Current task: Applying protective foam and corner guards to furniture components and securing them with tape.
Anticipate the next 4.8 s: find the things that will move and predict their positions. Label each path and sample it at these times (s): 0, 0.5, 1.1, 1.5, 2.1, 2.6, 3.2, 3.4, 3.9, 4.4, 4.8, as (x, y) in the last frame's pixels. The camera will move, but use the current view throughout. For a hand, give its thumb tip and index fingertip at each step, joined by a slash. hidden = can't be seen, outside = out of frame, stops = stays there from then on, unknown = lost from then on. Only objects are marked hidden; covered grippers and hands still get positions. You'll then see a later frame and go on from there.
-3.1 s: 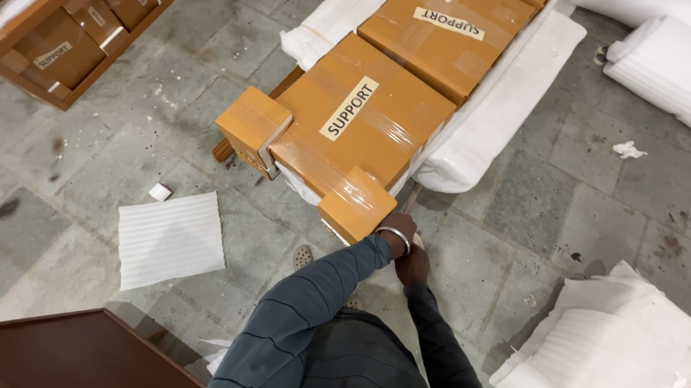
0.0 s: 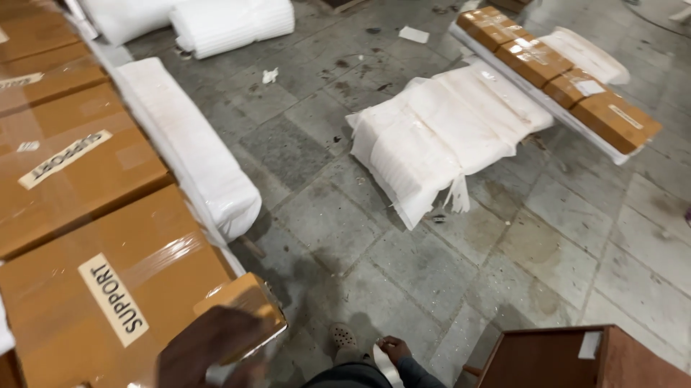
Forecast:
roll of clear packing tape: (387, 366) outside outside outside outside outside outside stops
left hand: outside/(249, 370) (283, 320)/(268, 283) (286, 308)/(265, 276) stops
right hand: (376, 339)/(378, 344) (392, 378)/(394, 380) (388, 381)/(388, 385) (373, 374)/(372, 375) stops

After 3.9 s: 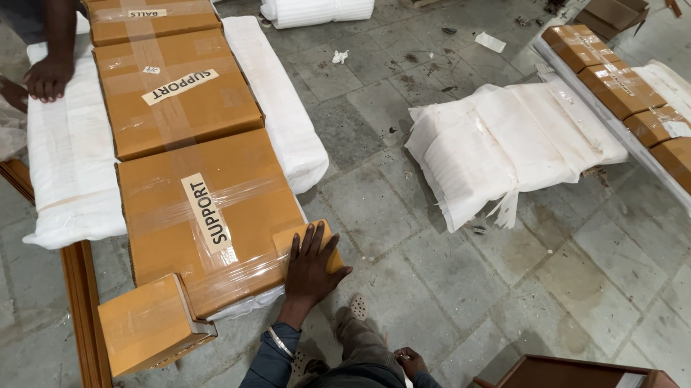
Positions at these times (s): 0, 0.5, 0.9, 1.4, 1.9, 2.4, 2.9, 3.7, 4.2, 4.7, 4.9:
left hand: (353, 269)/(335, 235) (352, 270)/(334, 236) (351, 270)/(335, 236) (352, 270)/(335, 236) (353, 269)/(336, 235) (352, 269)/(336, 235) (353, 269)/(335, 235) (354, 270)/(336, 235) (355, 271)/(336, 236) (341, 258)/(315, 233) (340, 256)/(316, 232)

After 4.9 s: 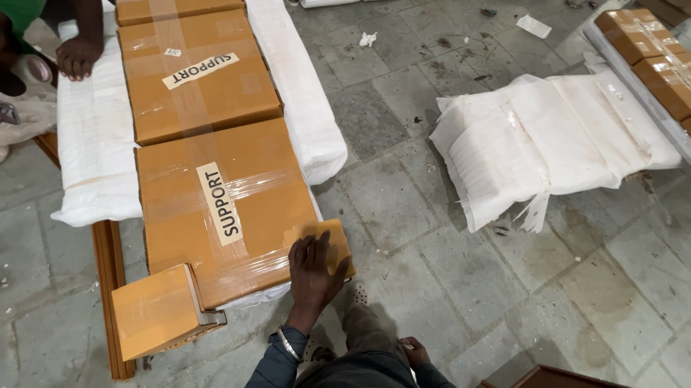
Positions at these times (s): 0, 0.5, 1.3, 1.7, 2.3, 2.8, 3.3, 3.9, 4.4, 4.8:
left hand: (348, 256)/(325, 230) (348, 253)/(330, 233) (349, 237)/(328, 225) stops
right hand: (399, 340)/(398, 342) (400, 312)/(401, 311) (386, 263)/(387, 264) (387, 262)/(387, 263) (386, 263)/(387, 264) (384, 265)/(384, 264) stops

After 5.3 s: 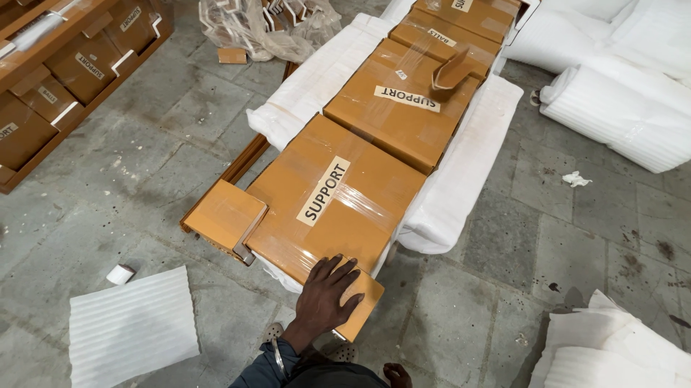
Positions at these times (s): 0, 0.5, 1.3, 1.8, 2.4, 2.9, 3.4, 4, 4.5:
roll of clear packing tape: hidden hidden (388, 211) (339, 232) stops
brown cardboard edge guard: (451, 73) (451, 73) (451, 73) (451, 73) (468, 91) (414, 144) (405, 178) (350, 154) (354, 181)
left hand: (362, 296)/(354, 274) (363, 295)/(359, 273) (363, 260)/(359, 236) (410, 144)/(416, 134) (455, 114)/(451, 114) (384, 164)/(391, 166) (341, 176)/(349, 173) (353, 191)/(357, 167) (359, 195)/(366, 179)
right hand: (384, 364)/(384, 365) (396, 353)/(396, 351) (380, 236)/(378, 212) (399, 198)/(411, 187) (398, 202)/(406, 195) (407, 196)/(413, 191) (382, 198)/(408, 177) (352, 201)/(374, 177) (359, 217)/(382, 206)

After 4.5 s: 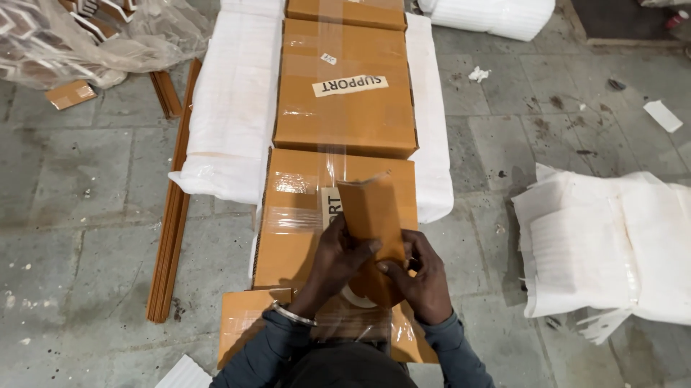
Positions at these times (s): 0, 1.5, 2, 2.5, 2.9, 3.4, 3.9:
brown cardboard edge guard: (374, 237) hidden hidden (506, 338) outside outside (430, 351)
right hand: (384, 260)/(398, 234) (439, 302)/(438, 295) (427, 285)/(438, 277) (489, 340)/(510, 304) outside outside/(463, 386) (418, 361)/(438, 322)

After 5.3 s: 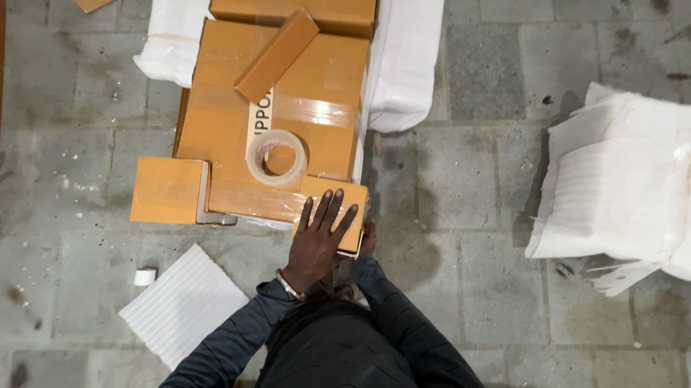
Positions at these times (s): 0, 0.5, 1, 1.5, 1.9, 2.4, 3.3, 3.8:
left hand: (353, 257)/(355, 207) (356, 261)/(352, 212) (338, 244)/(348, 215) (338, 242)/(343, 216) (342, 243)/(345, 216) (341, 246)/(345, 219) (343, 247)/(349, 218) (349, 248)/(348, 216)
right hand: (373, 220)/(351, 212) (393, 210)/(381, 209) (401, 171)/(390, 176) (424, 187)/(423, 190) (409, 186)/(408, 188) stops

